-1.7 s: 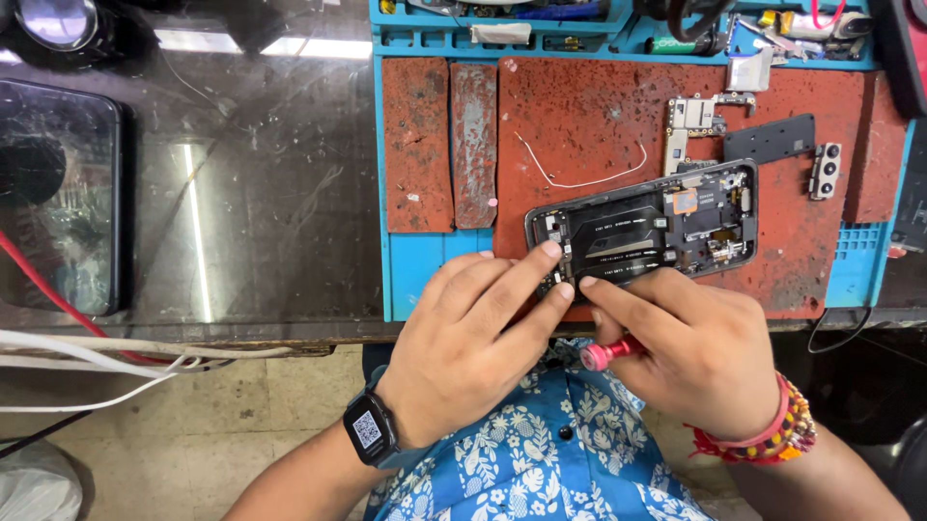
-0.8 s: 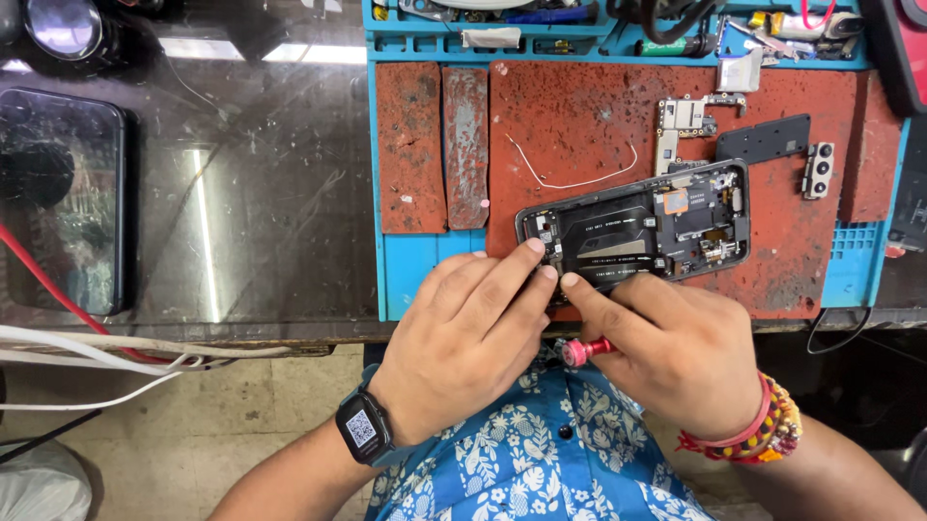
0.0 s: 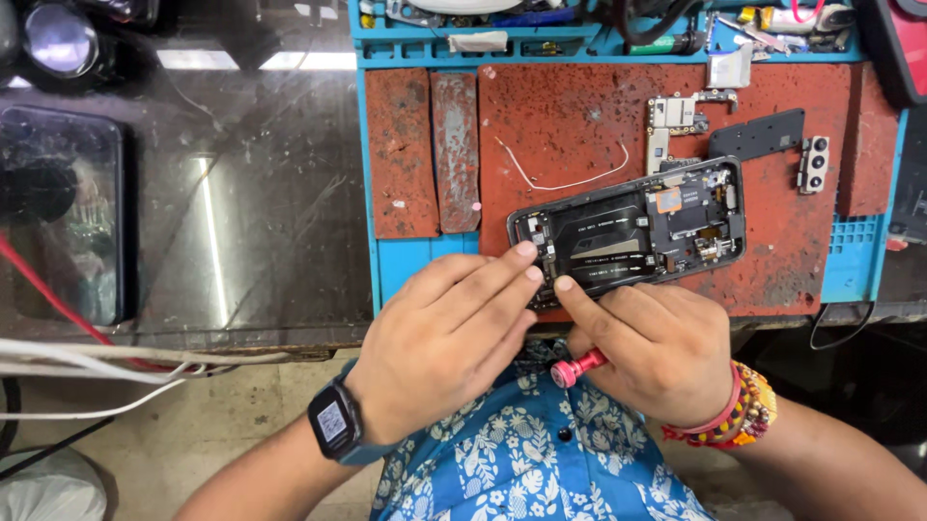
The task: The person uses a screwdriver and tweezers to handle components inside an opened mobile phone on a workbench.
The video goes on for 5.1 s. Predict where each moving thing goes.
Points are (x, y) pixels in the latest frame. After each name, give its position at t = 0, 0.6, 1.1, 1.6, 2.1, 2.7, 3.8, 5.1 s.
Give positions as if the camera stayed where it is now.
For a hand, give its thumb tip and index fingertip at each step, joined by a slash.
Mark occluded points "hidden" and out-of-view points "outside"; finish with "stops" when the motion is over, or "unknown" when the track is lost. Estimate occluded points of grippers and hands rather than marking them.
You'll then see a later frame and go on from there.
red precision screwdriver: (594, 359) (595, 358) (595, 357) (594, 354) (600, 350) (600, 344) (592, 339) (777, 319)
right hand: (576, 331)/(559, 282) (574, 326)/(557, 281) (574, 328)/(556, 282) (579, 325)/(556, 278) (575, 305)/(563, 267) (565, 296)/(561, 264) (564, 304)/(550, 264) (756, 249)/(752, 232)

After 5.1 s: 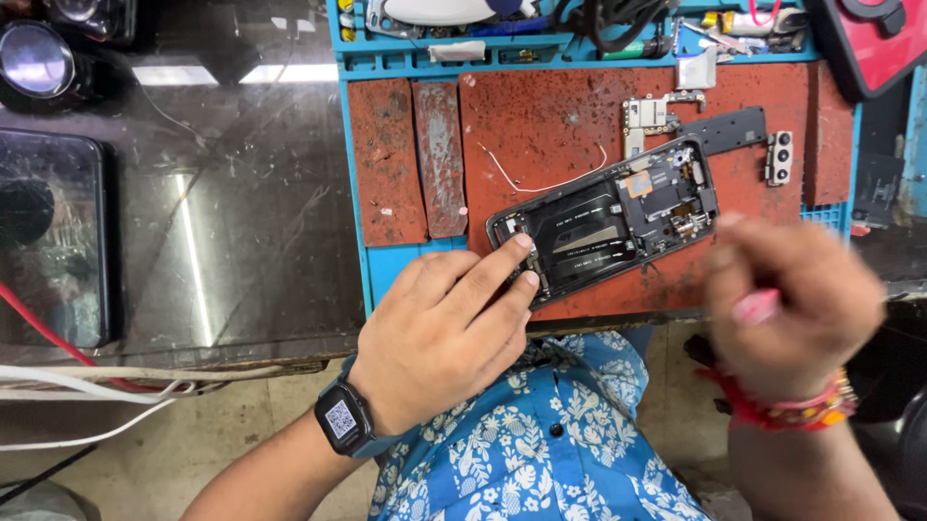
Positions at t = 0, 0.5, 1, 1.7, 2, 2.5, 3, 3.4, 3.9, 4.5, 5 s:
opened black phone chassis: (604, 223) (609, 227) (614, 236) (623, 255) (624, 252) (618, 254) stops
red precision screwdriver: (759, 307) (831, 174) (823, 166) (799, 381) (724, 407) (610, 437) (639, 409) (645, 408) (607, 423) (595, 362) (596, 360)
black plastic speaker cover: (723, 130) (723, 130) (749, 134) (726, 293) (652, 330) (546, 374) (546, 363) (544, 375) (537, 342) (540, 281) (538, 280)
left hand: (521, 314)/(525, 276) (538, 320)/(535, 264) (546, 321)/(512, 209) (551, 334)/(526, 229) (549, 325)/(524, 243) (507, 358)/(531, 313) (501, 375)/(510, 347) (496, 356)/(510, 346) (508, 342)/(509, 300) (498, 296)/(496, 251) (501, 288)/(500, 239)
right hand: (735, 242)/(729, 226) (776, 164)/(813, 121) (770, 153)/(783, 118) (816, 363)/(760, 297) (672, 343)/(683, 329) (577, 386)/(573, 374) (580, 358)/(588, 338) (570, 427)/(564, 383) (542, 391)/(552, 357) (551, 341)/(550, 300) (548, 342)/(551, 296)

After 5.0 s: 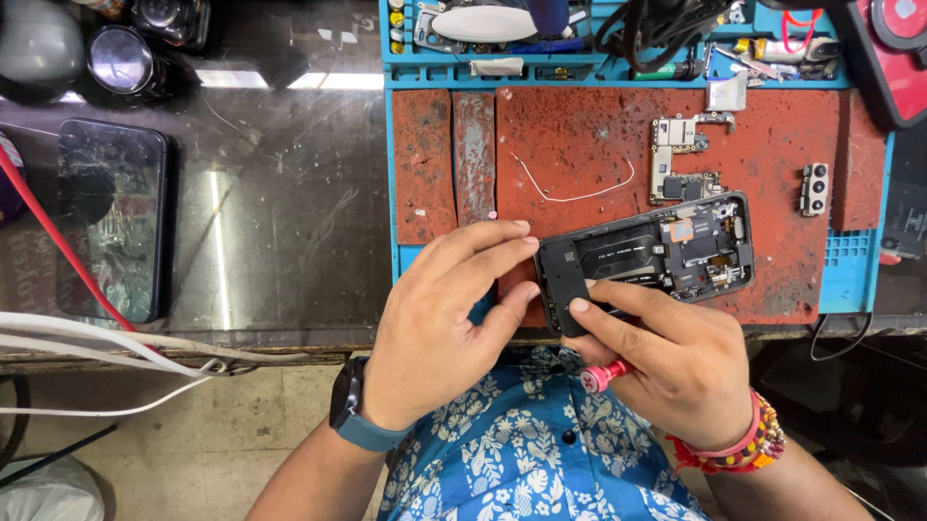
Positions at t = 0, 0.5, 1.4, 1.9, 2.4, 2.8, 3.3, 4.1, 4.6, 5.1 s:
opened black phone chassis: (645, 262) (647, 260) (647, 260) (642, 258) (647, 258) (644, 258) (650, 263) (657, 273) (660, 283) (660, 281)
red precision screwdriver: (618, 368) (619, 364) (603, 371) (603, 369) (604, 377) (600, 397) (613, 415) (829, 353) (840, 357) (641, 417)
left hand: (529, 291)/(531, 242) (543, 296)/(550, 258) (542, 275)/(546, 259) (537, 294)/(561, 251) (543, 297)/(568, 251) (550, 309)/(566, 251) (568, 334)/(567, 258) (569, 343)/(587, 283) (546, 334)/(584, 301) (568, 351)/(578, 298)
right hand: (570, 348)/(576, 302) (575, 351)/(576, 306) (612, 351)/(567, 309) (603, 345)/(561, 306) (584, 349)/(564, 310) (576, 355)/(576, 336) (580, 380)/(583, 350) (764, 312)/(799, 266) (785, 306)/(800, 279) (607, 368)/(609, 345)

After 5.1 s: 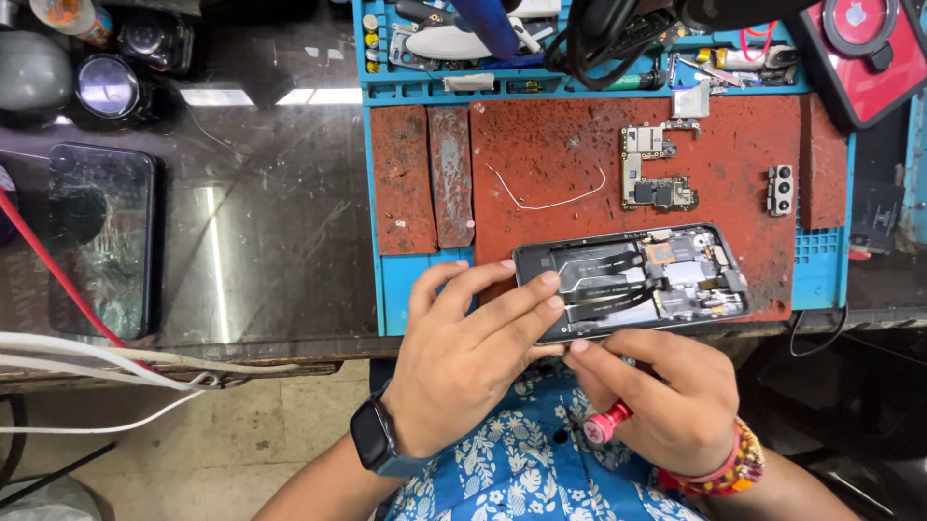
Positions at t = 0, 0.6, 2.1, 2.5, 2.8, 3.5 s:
red precision screwdriver: (618, 414) (604, 393) (819, 377) (728, 250) (692, 245) (703, 324)
left hand: (547, 352)/(554, 300) (553, 342)/(546, 309) (533, 342)/(558, 310) (562, 348)/(558, 314) (560, 348)/(556, 316) (560, 321)/(549, 295)
right hand: (588, 368)/(586, 346) (611, 360)/(575, 321) outside/(828, 353) (687, 236)/(723, 232) (656, 241)/(684, 234) (661, 324)/(694, 300)

